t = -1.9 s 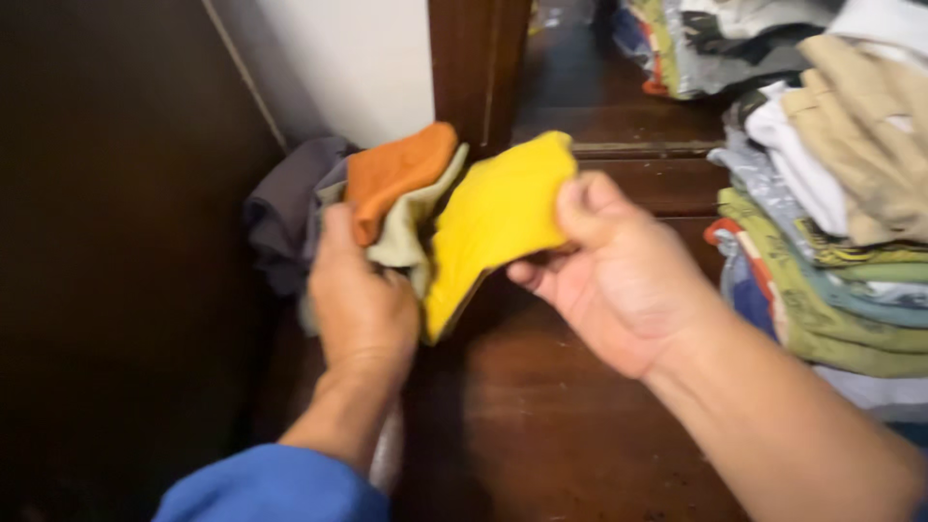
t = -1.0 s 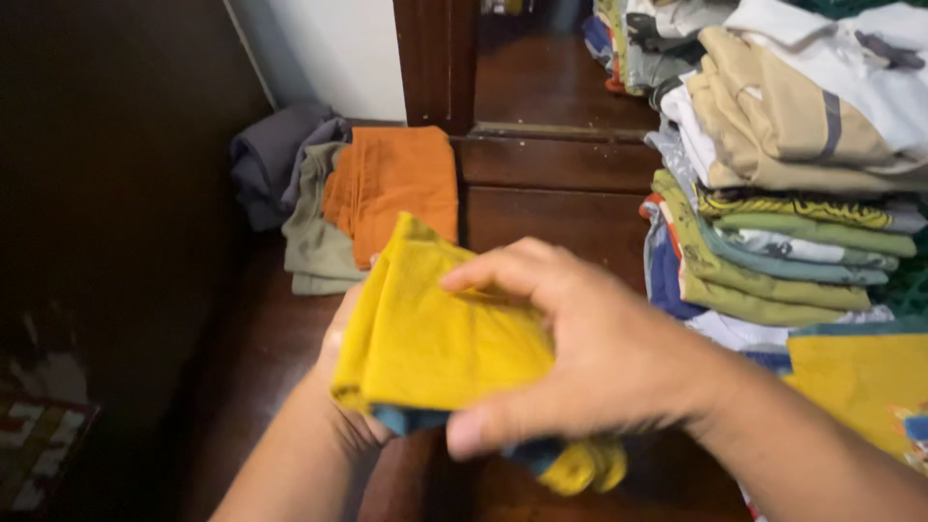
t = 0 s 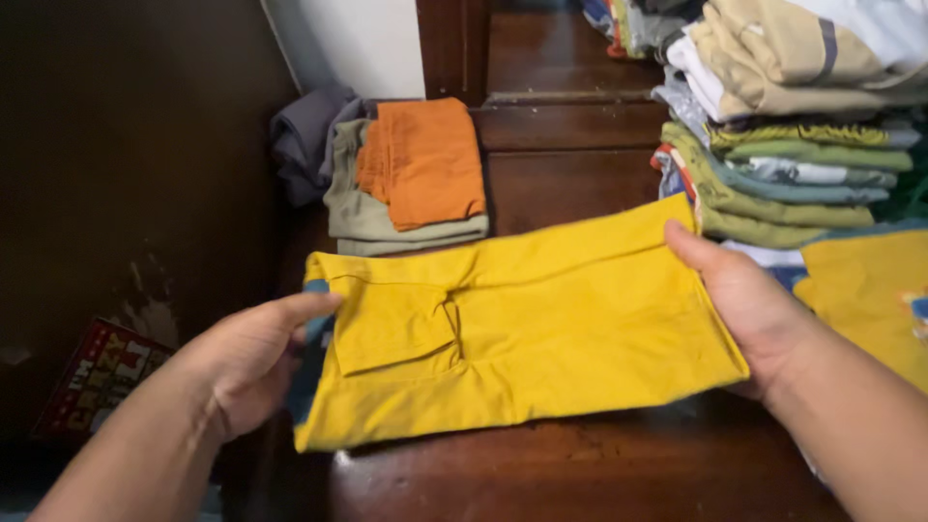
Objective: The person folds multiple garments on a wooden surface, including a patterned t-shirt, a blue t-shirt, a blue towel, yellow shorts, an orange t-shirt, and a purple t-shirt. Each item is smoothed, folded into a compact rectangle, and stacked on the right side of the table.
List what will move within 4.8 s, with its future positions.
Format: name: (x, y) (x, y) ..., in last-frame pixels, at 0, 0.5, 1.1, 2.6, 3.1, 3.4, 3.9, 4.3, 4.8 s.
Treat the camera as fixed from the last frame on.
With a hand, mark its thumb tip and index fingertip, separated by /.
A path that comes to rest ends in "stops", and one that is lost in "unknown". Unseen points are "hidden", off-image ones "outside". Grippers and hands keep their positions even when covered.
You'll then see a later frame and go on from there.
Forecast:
yellow t-shirt with teal collar: (522, 326) (495, 364) (528, 364) (524, 341) (536, 344) (524, 334) (443, 111) (466, 269) (492, 329)
left hand: (335, 298)/(353, 319) (337, 368)/(385, 335) (351, 353)/(355, 344) (433, 509)/(424, 483) (372, 234)/(366, 253) (398, 227)/(381, 255) outside (333, 324)/(360, 314) (372, 430)/(402, 426)
right hand: (666, 226)/(609, 253) (609, 341)/(598, 283) (618, 273)/(621, 278) (661, 480)/(649, 432) (595, 245)/(593, 209) (585, 264)/(559, 192) (580, 62)/(615, 38) (626, 335)/(625, 297) (649, 410)/(643, 389)

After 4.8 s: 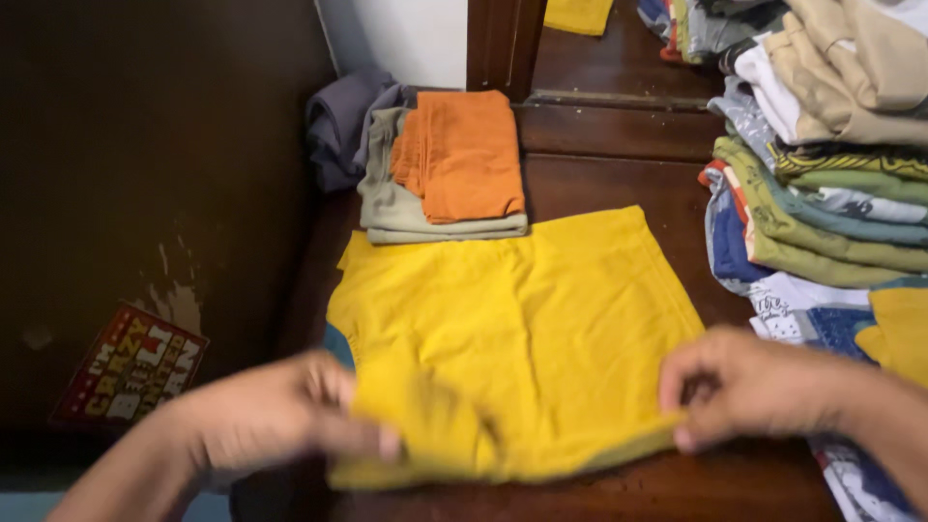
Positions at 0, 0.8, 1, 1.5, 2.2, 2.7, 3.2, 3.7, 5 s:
yellow t-shirt with teal collar: (515, 348) (516, 357) (518, 356) (520, 358) (530, 357) (525, 361) (543, 386) (527, 416) (529, 371)
left hand: (387, 450)/(416, 445) (360, 451)/(354, 344) (365, 430)/(363, 326) (374, 403)/(381, 307) (393, 260)/(391, 261) (382, 313)/(383, 306) (405, 467)/(414, 431) (360, 311)/(351, 322) (360, 291)/(362, 271)
right hand: (673, 446)/(667, 422) (667, 339)/(668, 326) (671, 350)/(680, 337) (672, 355)/(687, 349) (601, 242)/(557, 201) (596, 257)/(548, 208) (663, 293)/(644, 291) (497, 386)/(472, 317) (653, 310)/(637, 303)

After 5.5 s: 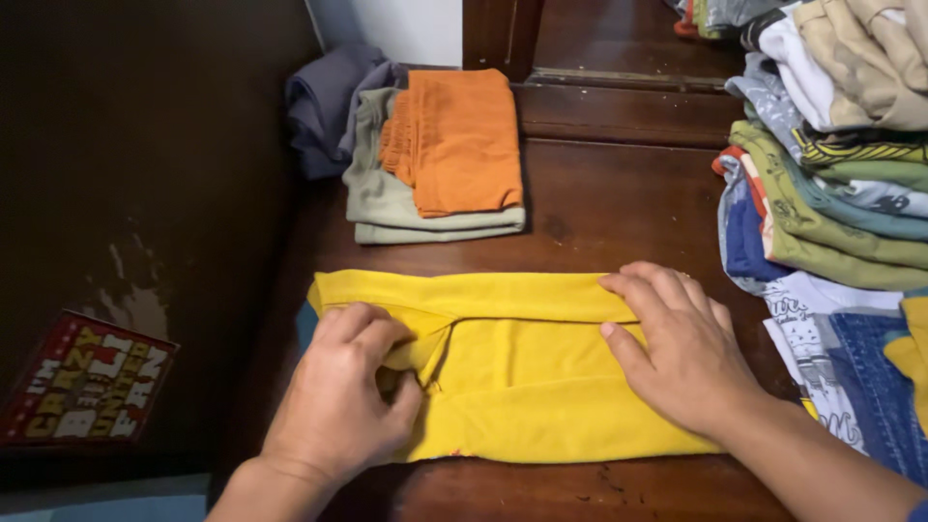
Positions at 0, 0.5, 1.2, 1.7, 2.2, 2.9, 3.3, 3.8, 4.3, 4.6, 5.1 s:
yellow t-shirt with teal collar: (522, 367) (531, 363) (511, 373) (602, 372) (417, 400) (451, 330) (434, 362) (433, 365) (794, 345) outside outside
left hand: (404, 378)/(401, 344) (435, 307)/(422, 298) (577, 377)/(546, 286) (484, 244)/(518, 242) (376, 294)/(381, 305) (346, 223)/(459, 296) (374, 307)/(424, 305) (386, 290)/(412, 302) (700, 259)/(738, 247) outside outside
right hand: (611, 330)/(613, 282) (647, 310)/(652, 268) (640, 384)/(698, 281) (618, 331)/(618, 187) (421, 379)/(434, 254) (456, 344)/(438, 288) (487, 316)/(511, 306) (497, 343)/(519, 323) (893, 316)/(877, 152) outside outside

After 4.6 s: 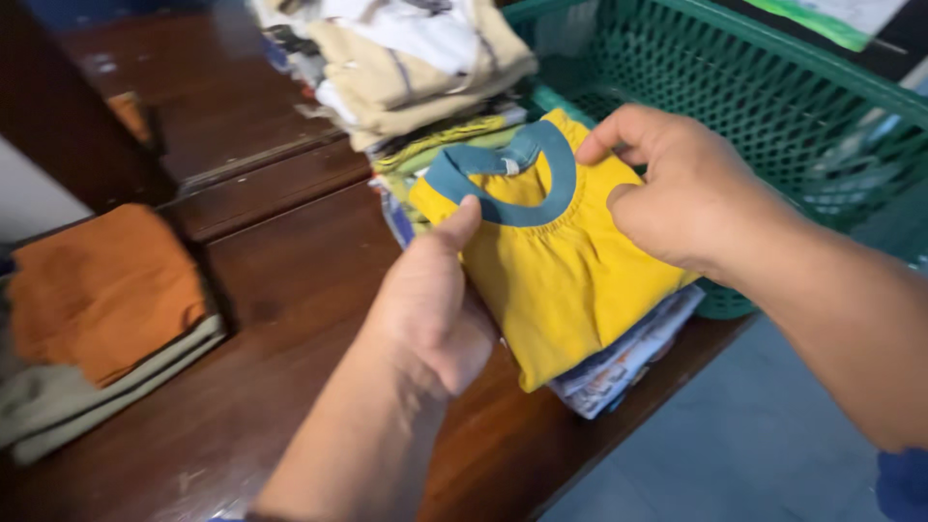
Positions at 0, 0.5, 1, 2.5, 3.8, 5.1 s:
yellow t-shirt with teal collar: (554, 254) (559, 228) (559, 280) (450, 239) stops
orange shorts with white lettering: (104, 293) (104, 293) (104, 293) (104, 293) (126, 333) (264, 405)
left hand: (474, 199)/(525, 188) (501, 187)/(507, 174) (541, 210)/(521, 151) (78, 323)/(38, 299) outside (84, 440)/(65, 444)
right hand: (620, 197)/(579, 157) (634, 168)/(607, 148) (557, 199)/(536, 154) (146, 277)/(138, 264) (136, 298)/(106, 249) (292, 330)/(255, 303)

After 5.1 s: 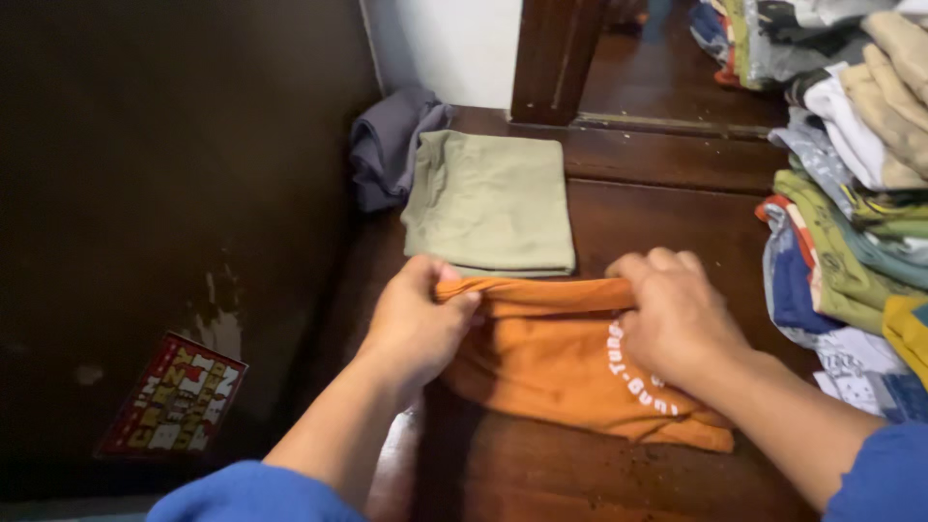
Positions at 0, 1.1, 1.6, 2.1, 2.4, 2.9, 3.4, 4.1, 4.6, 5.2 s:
orange shorts with white lettering: (566, 355) (561, 423) (564, 433) (574, 434) (572, 447) (568, 427) (555, 389) (558, 380) (552, 387) (567, 398)
left hand: (472, 298)/(461, 292) (429, 481)/(390, 419) (427, 401)/(414, 406) (417, 452)/(461, 410) (462, 432)/(480, 409) (454, 373)/(467, 345) (479, 410)/(457, 287) (449, 395)/(415, 330) (435, 408)/(454, 343) (467, 511)/(483, 481)
right hand: (633, 315)/(616, 272) outside outside/(712, 521) (693, 499)/(728, 482) (637, 428)/(635, 401) (617, 348)/(607, 326) (570, 371)/(579, 278) (560, 337)/(573, 251) (526, 406)/(543, 335) outside

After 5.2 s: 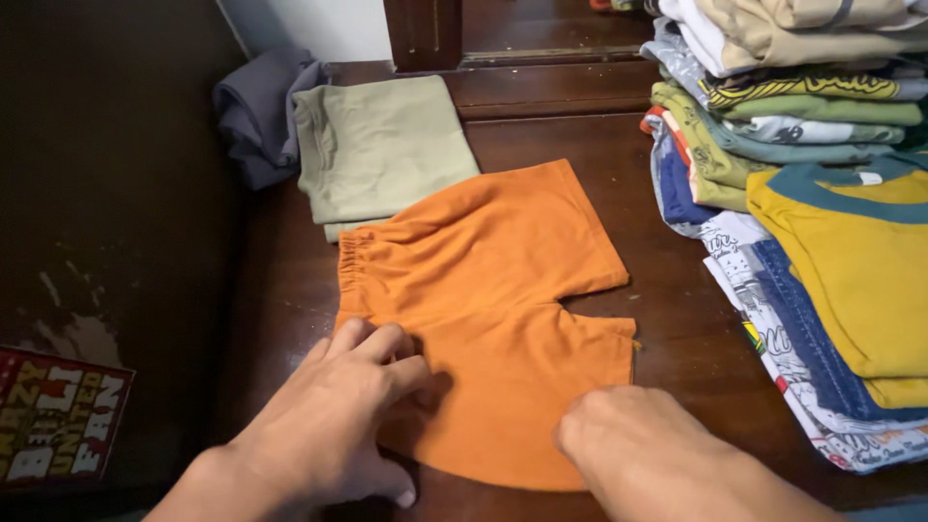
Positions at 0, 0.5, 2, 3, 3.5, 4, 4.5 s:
orange shorts with white lettering: (486, 319) (494, 341) (498, 346) (501, 274) (450, 188) (425, 120) (459, 166)
left hand: (401, 442)/(413, 412) (429, 428)/(418, 450) (470, 285)/(436, 289) (482, 211)/(466, 201) (378, 47)/(389, 40) outside (325, 189)/(349, 112)
right hand: (613, 477)/(606, 464) (670, 421)/(656, 433) (575, 260)/(592, 224) (612, 210)/(618, 191) (541, 113)/(547, 95) (590, 13)/outside (619, 199)/(574, 169)

